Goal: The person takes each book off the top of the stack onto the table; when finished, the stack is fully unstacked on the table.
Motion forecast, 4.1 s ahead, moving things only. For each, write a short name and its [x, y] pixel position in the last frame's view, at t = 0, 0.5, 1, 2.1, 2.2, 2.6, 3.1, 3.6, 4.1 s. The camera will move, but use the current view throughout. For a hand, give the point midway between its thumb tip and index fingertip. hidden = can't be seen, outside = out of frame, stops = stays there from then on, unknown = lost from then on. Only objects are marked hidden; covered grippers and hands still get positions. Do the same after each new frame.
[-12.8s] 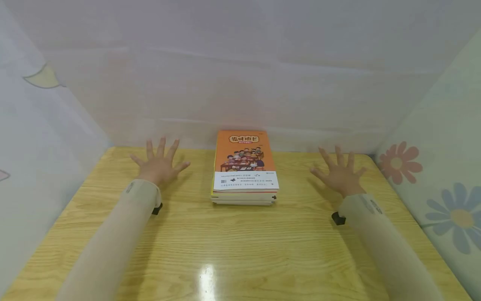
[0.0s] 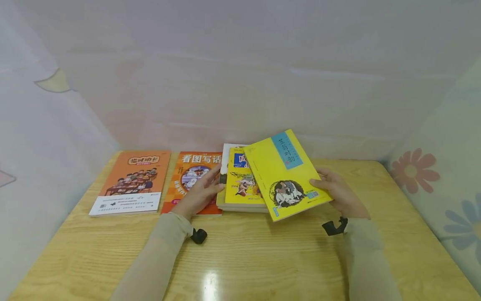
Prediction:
yellow book with blue title strip: [284, 174] [312, 173] [308, 182] stops
small yellow cartoon book: [242, 177] [242, 177] [242, 177] [242, 177] [242, 177] [242, 177] [254, 174] [256, 175] [262, 181]
right hand: [301, 174] [325, 177] [319, 186] [314, 173] [307, 173] [282, 172] [268, 181] [269, 183] [276, 184]

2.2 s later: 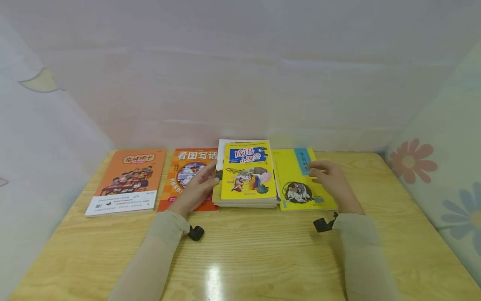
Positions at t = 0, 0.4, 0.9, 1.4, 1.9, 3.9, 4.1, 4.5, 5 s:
small yellow cartoon book: [248, 171] [248, 171] [248, 170] [251, 171] [257, 176] hidden hidden hidden [346, 176]
right hand: [303, 166] [277, 167] [265, 176] [265, 178] [273, 179] unknown

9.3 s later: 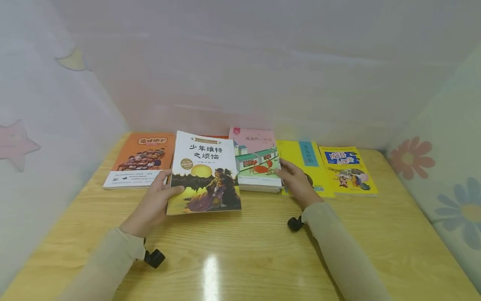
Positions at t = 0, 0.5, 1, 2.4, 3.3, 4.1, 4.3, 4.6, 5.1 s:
white book with sunset picture: [204, 173] [143, 202] [101, 246] hidden [105, 225] stops
pink book with crab picture: [256, 156] [256, 156] [256, 156] [256, 156] [256, 156] [249, 158] [245, 158] [241, 157] [239, 157]
left hand: [174, 176] [104, 206] [50, 252] unknown

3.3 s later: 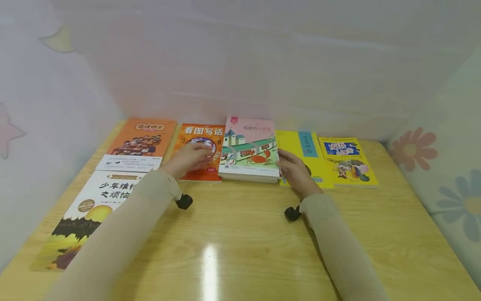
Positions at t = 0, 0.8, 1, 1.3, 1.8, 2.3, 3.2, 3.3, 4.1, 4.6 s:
pink book with crab picture: [250, 146] [247, 145] [243, 145] [238, 144] [230, 144] [206, 164] [174, 241] [173, 243] [172, 229] [178, 231]
left hand: [204, 150] [218, 142] [216, 143] [211, 140] [201, 136] [169, 158] [134, 234] [134, 235] [135, 222] [140, 220]

